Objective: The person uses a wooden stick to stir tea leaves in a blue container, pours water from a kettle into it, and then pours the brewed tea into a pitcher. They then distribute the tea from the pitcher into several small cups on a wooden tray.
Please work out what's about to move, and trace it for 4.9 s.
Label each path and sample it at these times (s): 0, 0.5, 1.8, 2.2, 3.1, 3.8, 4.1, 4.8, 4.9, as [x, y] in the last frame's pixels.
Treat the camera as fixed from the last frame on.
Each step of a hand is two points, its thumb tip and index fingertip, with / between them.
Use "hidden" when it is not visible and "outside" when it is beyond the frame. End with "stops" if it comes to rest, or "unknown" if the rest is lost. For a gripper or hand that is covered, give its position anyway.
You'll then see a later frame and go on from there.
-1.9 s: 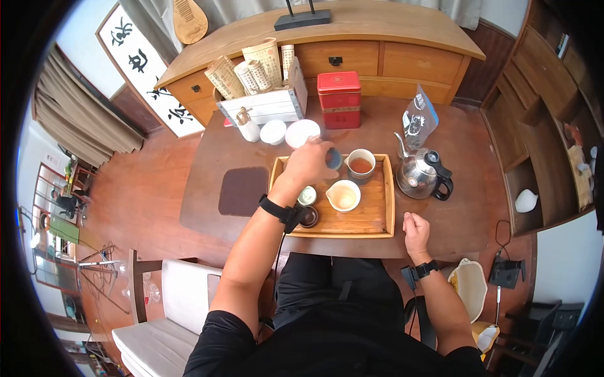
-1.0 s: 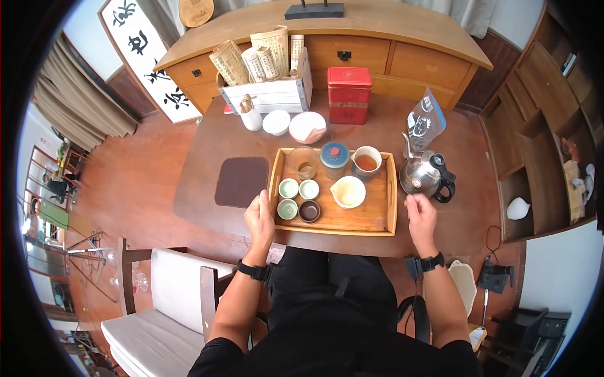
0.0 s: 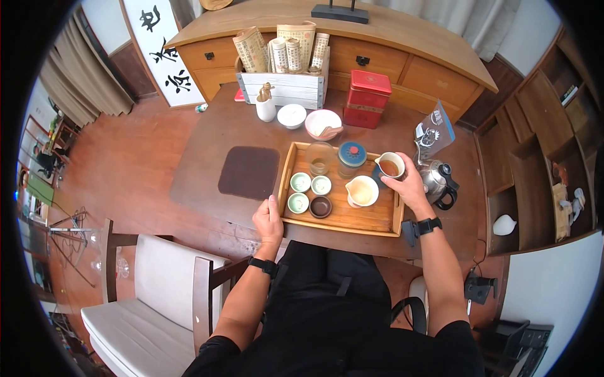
dark blue pitcher with white interior: [390, 168] [388, 185] [379, 182] [375, 184] [368, 185] [386, 162] [381, 163] stops
right hand: [383, 177]/[394, 154] [386, 201]/[394, 164] [385, 197]/[379, 166] [385, 194]/[373, 170] [374, 187]/[364, 171] [379, 169]/[390, 149] [376, 173]/[388, 150] [357, 214]/[377, 185] [355, 210]/[374, 182]

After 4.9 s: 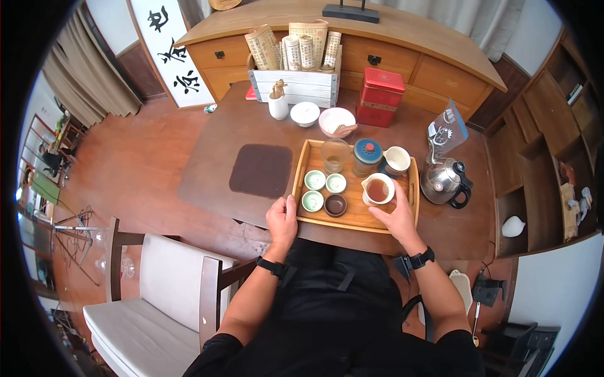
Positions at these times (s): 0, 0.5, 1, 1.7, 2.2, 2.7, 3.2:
white spouted pitcher: [378, 189] [376, 189] [356, 192] [336, 191] stops
right hand: [370, 208]/[389, 179] [367, 202]/[384, 178] [347, 207]/[364, 178] [333, 208]/[344, 173] stops

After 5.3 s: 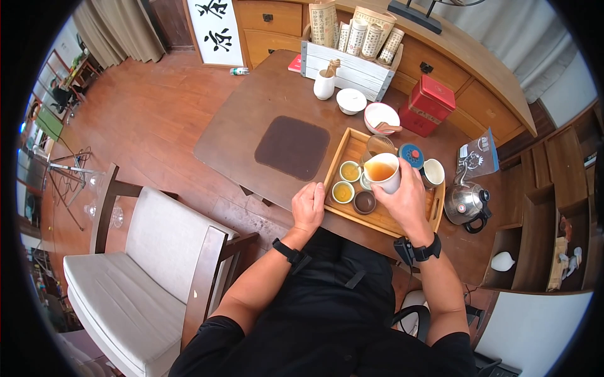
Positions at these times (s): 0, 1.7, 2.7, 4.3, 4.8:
white spouted pitcher: [382, 172] [397, 184] [390, 202] stops
right hand: [377, 187]/[398, 160] [391, 197]/[413, 173] [385, 216]/[402, 187] stops

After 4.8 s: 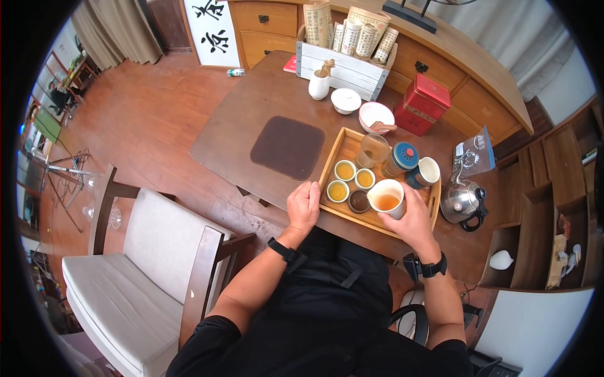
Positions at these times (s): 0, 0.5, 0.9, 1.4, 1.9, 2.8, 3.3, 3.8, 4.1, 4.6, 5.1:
white spouted pitcher: [387, 198] [407, 195] stops
small pale green teacup: [337, 191] [337, 191] [337, 191] [337, 191] [338, 191] [344, 169] [366, 139] [368, 138] [371, 138] [380, 140] [344, 167]
left hand: [315, 182]/[311, 195] [316, 182]/[312, 195] [315, 182]/[310, 194] [315, 178]/[312, 192] [344, 205]/[336, 179] [348, 184]/[340, 158] [369, 156]/[359, 130] [368, 152]/[362, 129] [371, 151]/[367, 128] [370, 152]/[384, 130] [347, 179]/[340, 156]
right hand: [383, 214]/[398, 184] [396, 204]/[413, 186] [399, 212]/[419, 195] [394, 209]/[419, 191] [402, 219]/[407, 217] [399, 220]/[402, 221] stops

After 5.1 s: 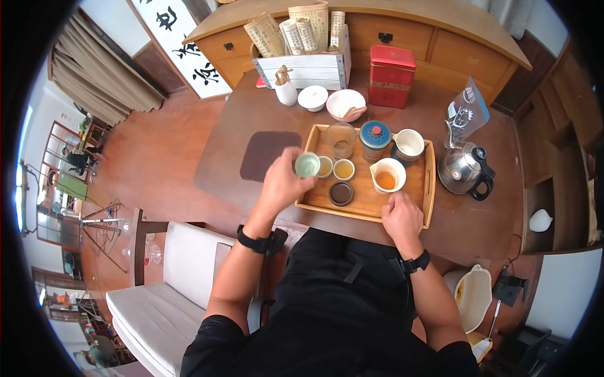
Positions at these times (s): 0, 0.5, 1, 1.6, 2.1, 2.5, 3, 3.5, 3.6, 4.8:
small pale green teacup: [307, 165] [315, 190] stops
small pale green teacup: [325, 167] [325, 167] [325, 165] [317, 153] [332, 130] [338, 128] [310, 134] [323, 165] [323, 165] hidden
left hand: [314, 176]/[304, 155] [319, 202]/[313, 178] [329, 177]/[320, 157] [320, 166]/[313, 146] [333, 142]/[329, 120] [329, 136]/[340, 118] [319, 147]/[312, 122] [324, 176]/[320, 156] [325, 177]/[320, 157] [352, 177]/[333, 162]

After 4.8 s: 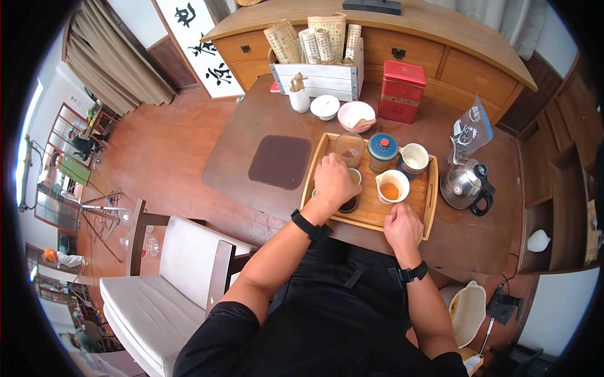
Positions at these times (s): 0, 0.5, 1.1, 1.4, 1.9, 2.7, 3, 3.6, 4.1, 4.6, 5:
small pale green teacup: [352, 176] [341, 167] [341, 140] [346, 140] [354, 144] [351, 176] stops
small dark brown teacup: [348, 205] [348, 205] [348, 205] [348, 205] [348, 205] [348, 205] [348, 205] [348, 205] [344, 201] [334, 183] [331, 146]
left hand: [358, 186]/[340, 170] [346, 182]/[331, 162] [344, 153]/[339, 129] [341, 152]/[347, 128] [349, 155]/[354, 133] [356, 184]/[344, 168] [357, 186]/[343, 170] [350, 212]/[336, 188] [350, 213]/[340, 190] [342, 198]/[328, 171] [336, 160]/[322, 135]

